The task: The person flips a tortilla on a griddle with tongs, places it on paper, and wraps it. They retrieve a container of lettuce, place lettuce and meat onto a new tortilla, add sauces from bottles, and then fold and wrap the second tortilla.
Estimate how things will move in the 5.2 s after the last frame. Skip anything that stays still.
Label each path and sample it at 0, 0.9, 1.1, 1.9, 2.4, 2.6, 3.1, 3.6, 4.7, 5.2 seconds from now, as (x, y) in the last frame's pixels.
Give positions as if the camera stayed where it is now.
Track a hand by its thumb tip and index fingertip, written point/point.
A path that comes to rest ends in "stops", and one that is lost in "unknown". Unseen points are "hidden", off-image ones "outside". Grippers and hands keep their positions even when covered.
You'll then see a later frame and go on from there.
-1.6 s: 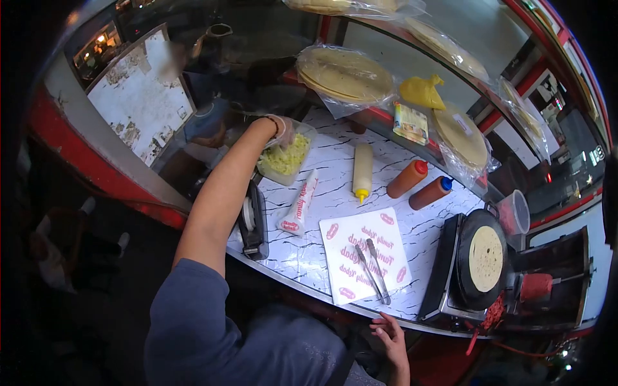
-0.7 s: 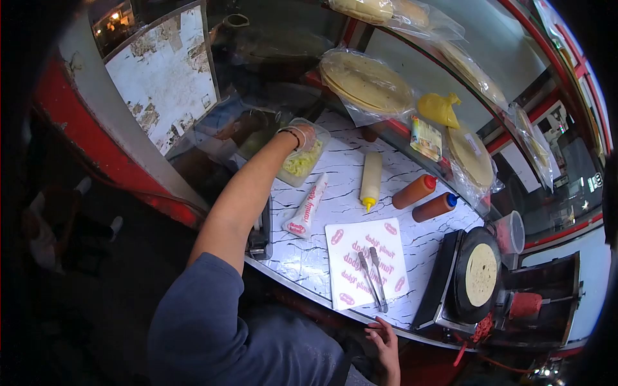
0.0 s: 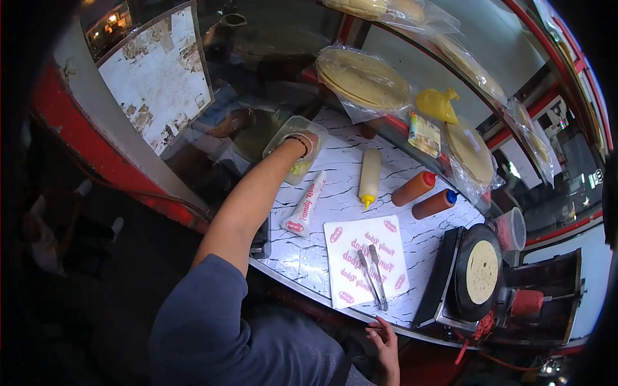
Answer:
metal tongs: (374, 278) (374, 278) (374, 278) (374, 278) (374, 278) (374, 278) (374, 278) (374, 278) (371, 271) (454, 296)
left hand: (310, 149)/(308, 143) (292, 141)/(295, 136) (297, 145)/(301, 141) (306, 138)/(307, 136) (354, 318)/(352, 311) (345, 342)/(338, 336) (250, 342)/(249, 344) (235, 334)/(234, 332) (203, 338)/(205, 338) (233, 322)/(232, 321)
right hand: (371, 330)/(376, 315) (371, 333)/(377, 318) (372, 336)/(377, 320) (372, 334)/(377, 317) (366, 299)/(354, 304) (361, 329)/(360, 339) (374, 372)/(370, 374) (386, 339)/(385, 335) (367, 289)/(381, 284) (451, 319)/(462, 314)

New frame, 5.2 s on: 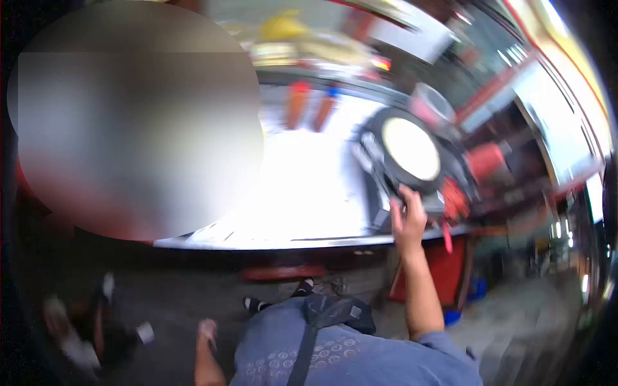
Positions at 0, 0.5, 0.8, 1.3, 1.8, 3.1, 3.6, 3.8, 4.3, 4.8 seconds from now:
metal tongs: (380, 174) (456, 194) (448, 155) (443, 175) (455, 192) (441, 198) (422, 200) (415, 198) (403, 199) (401, 207)
left hand: (220, 322)/(219, 322) (223, 291)/(221, 292) (224, 299)/(226, 298) (260, 258)/(262, 251) (291, 190)/(288, 177) (178, 126)/(179, 116) (182, 124)/(183, 112) (184, 120)/(183, 109) (183, 136)/(189, 122) (188, 127)/(194, 115)
right hand: (393, 198)/(402, 186) (470, 205)/(471, 193) (453, 160)/(455, 151) (448, 189)/(451, 182) (450, 206)/(454, 203) (442, 218)/(444, 210) (424, 225)/(430, 216) (416, 223)/(422, 213) (404, 223)/(410, 213) (400, 231)/(407, 222)

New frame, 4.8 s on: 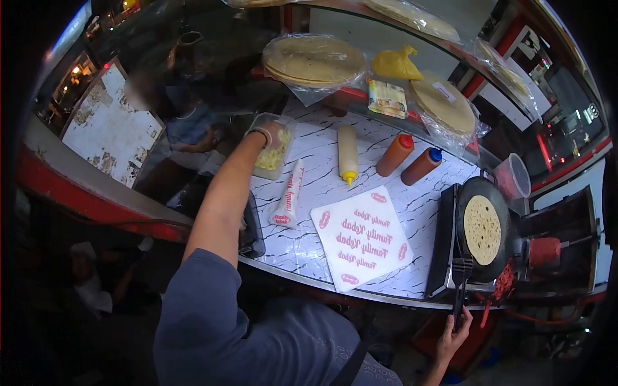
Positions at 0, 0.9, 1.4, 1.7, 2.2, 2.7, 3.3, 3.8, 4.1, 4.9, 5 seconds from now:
metal tongs: (461, 291) (451, 290) (464, 294) (500, 296) (500, 290) (535, 247) (494, 287) (538, 250) (498, 277) (393, 300) (402, 280)
large browned tortilla: (482, 230) (482, 230) (482, 230) (482, 230) (482, 230) (511, 216) (486, 234) (486, 234) (497, 236) (362, 237) (361, 237)
left hand: (275, 142)/(282, 130) (272, 150)/(279, 142) (272, 121)/(274, 118) (264, 118)/(257, 117) (311, 157)/(310, 153) (339, 228)/(341, 223) (345, 235)/(348, 232) (340, 234)/(343, 230) (346, 239)/(345, 235) (354, 224)/(350, 222) (348, 223)/(346, 208)
right hand: (452, 313)/(461, 305) (445, 311)/(454, 302) (457, 315)/(465, 306) (492, 313)/(501, 305) (506, 307)/(512, 298) (534, 259)/(540, 252) (499, 305)/(506, 294) (533, 270)/(540, 264) (501, 299)/(508, 286) (401, 316)/(408, 300) (411, 306)/(421, 291)

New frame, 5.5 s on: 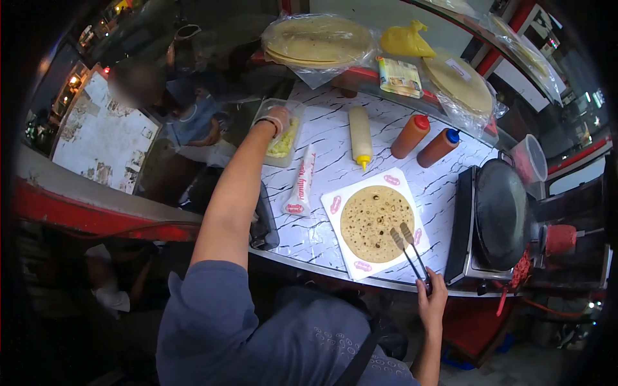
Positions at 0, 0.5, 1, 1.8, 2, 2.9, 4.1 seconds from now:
metal tongs: (412, 257) (409, 261) (406, 265) (422, 274) (430, 278) (486, 338) (501, 305)
left hand: (285, 118)/(284, 117) (288, 116)/(285, 114) (287, 111)/(283, 108) (268, 113)/(267, 111) (296, 123)/(297, 121) (396, 297)/(395, 299) (545, 56)/(539, 44)
right hand: (421, 279)/(428, 267) (416, 285)/(424, 273) (414, 290)/(422, 277) (430, 296)/(437, 284) (438, 304)/(447, 291) (479, 355)/(491, 348) (491, 327)/(505, 318)

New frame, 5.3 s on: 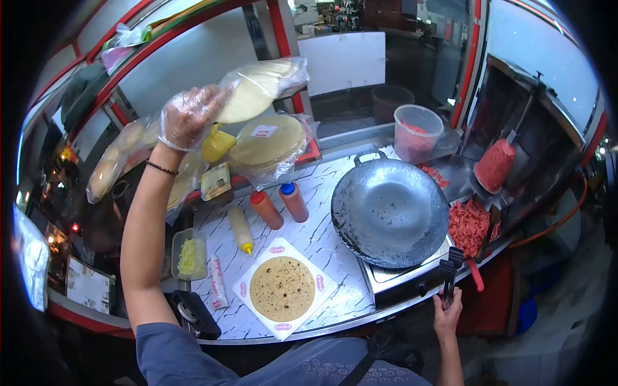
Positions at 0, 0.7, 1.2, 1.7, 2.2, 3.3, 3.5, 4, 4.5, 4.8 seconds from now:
metal tongs: (450, 278) (374, 193) (426, 225) (485, 283) (339, 301) (246, 282) (230, 277) (329, 316) (516, 236) (477, 203)
small pale tortilla: (241, 99) (300, 268) (361, 256) (389, 218) stops
small white paper slip: hidden hidden (393, 248) (435, 303) (354, 339) hidden hidden hidden hidden hidden
left hand: (212, 103)/(231, 83) (267, 256)/(282, 239) (350, 241)/(365, 228) (417, 296)/(416, 275) (347, 339)/(352, 330) (268, 295)/(248, 274) (246, 292)/(243, 281) (345, 354)/(359, 340) (274, 313)/(272, 294) (226, 284)/(219, 275)
right hand: (436, 294)/(444, 291) (359, 257)/(372, 228) (412, 255)/(420, 248) (447, 310)/(459, 309) (347, 348)/(356, 329) (392, 323)/(397, 322) (430, 328)/(440, 324) (358, 370)/(358, 343) (502, 268)/(505, 244) (489, 220)/(490, 207)

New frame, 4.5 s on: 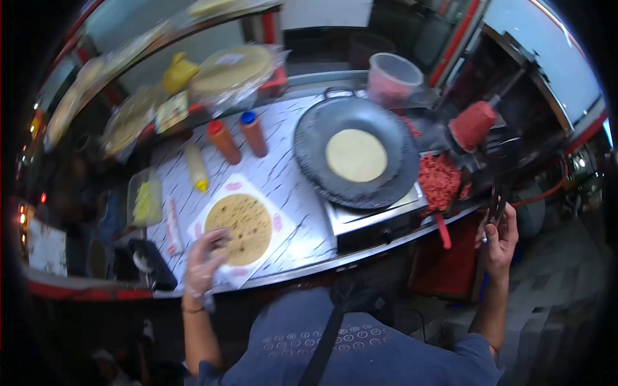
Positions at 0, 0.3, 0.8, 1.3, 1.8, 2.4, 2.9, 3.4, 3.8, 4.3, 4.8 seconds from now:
metal tongs: (499, 188) (454, 153) (432, 140) (403, 127) (428, 112) (244, 225) (256, 226) (259, 227) (447, 147) (432, 136) (412, 139)
portion of red meat strips: hidden hidden (412, 122) (406, 121) (411, 110) (230, 227) (233, 234) stops
left hand: (226, 254)/(224, 231) (181, 227)/(174, 217) (179, 225)/(170, 214) (181, 212)/(172, 200) (163, 231)/(155, 220) (207, 235)/(204, 222) (214, 241)/(216, 228) (214, 248)/(215, 234) (208, 225)/(204, 211) (219, 202)/(217, 186) (217, 200)/(212, 183)
right hand: (483, 220)/(486, 195) (465, 173)/(467, 160) (441, 147)/(439, 149) (411, 127)/(411, 134) (439, 120)/(440, 121) (261, 229)/(265, 223) (270, 229)/(272, 219) (280, 235)/(281, 223) (447, 161)/(450, 154) (435, 145)/(434, 143) (420, 143)/(416, 144)

